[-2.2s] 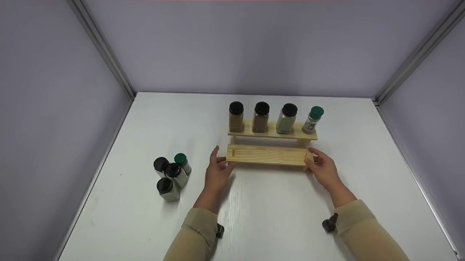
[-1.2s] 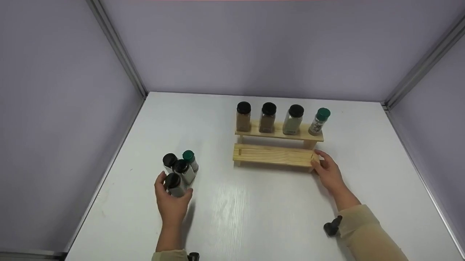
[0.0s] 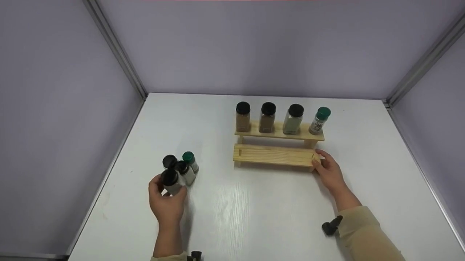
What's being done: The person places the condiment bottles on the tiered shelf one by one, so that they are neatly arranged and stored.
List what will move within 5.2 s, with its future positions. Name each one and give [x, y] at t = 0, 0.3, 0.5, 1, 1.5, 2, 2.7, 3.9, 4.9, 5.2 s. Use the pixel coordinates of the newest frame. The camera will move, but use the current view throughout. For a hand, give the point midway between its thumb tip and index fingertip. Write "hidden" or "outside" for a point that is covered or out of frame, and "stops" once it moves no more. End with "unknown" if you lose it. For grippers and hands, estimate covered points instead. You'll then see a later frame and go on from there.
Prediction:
black-capped bottle of white seasoning: [172, 182] [182, 170] [192, 160] [225, 144] [236, 143] [240, 144] stops
left hand: [171, 181] [181, 168] [193, 158] [225, 143] [236, 142] [240, 143] [241, 142] [209, 154] [186, 169] [188, 171]

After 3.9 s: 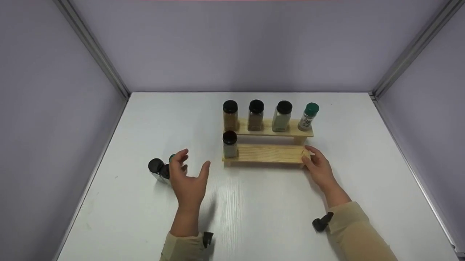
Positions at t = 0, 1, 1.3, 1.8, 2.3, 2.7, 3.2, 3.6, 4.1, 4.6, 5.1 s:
black-capped bottle of off-white seasoning: [166, 174] [172, 176] [176, 178] [179, 178] [179, 179] [178, 179] [180, 180] [189, 177] [212, 157] [239, 146] [256, 144]
left hand: [196, 156] [173, 173] [176, 174] [177, 177] [178, 179] [178, 179] [180, 180] [188, 176] [214, 157] [242, 144] [257, 142]

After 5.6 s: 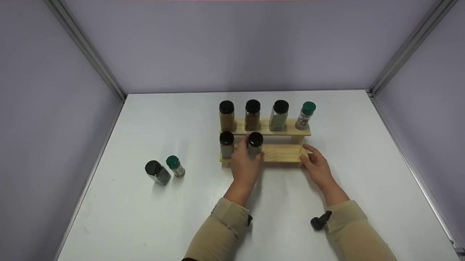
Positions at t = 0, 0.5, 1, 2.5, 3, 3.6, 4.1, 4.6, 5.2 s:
black-capped bottle of dark seasoning: [158, 173] [158, 173] [158, 173] [158, 173] [157, 173] [160, 179] [160, 179] [158, 180] [167, 165]
left hand: [255, 143] [251, 144] [250, 143] [157, 160] [153, 173] [159, 176] [159, 178] [159, 179] [167, 163]

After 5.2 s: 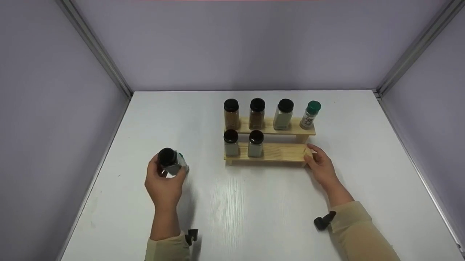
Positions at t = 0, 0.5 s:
black-capped bottle of dark seasoning: [171, 162] [208, 141]
left hand: [171, 160] [209, 139]

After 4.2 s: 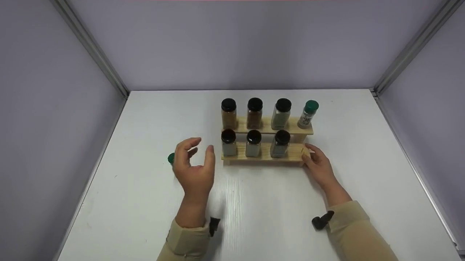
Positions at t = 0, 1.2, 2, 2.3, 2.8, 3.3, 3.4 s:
small green-capped bottle: [171, 159] [177, 162] [177, 163] [181, 163] [193, 154] [233, 132] [246, 128]
left hand: [204, 143] [174, 162] [177, 162] [181, 164] [193, 153] [234, 131] [248, 127]

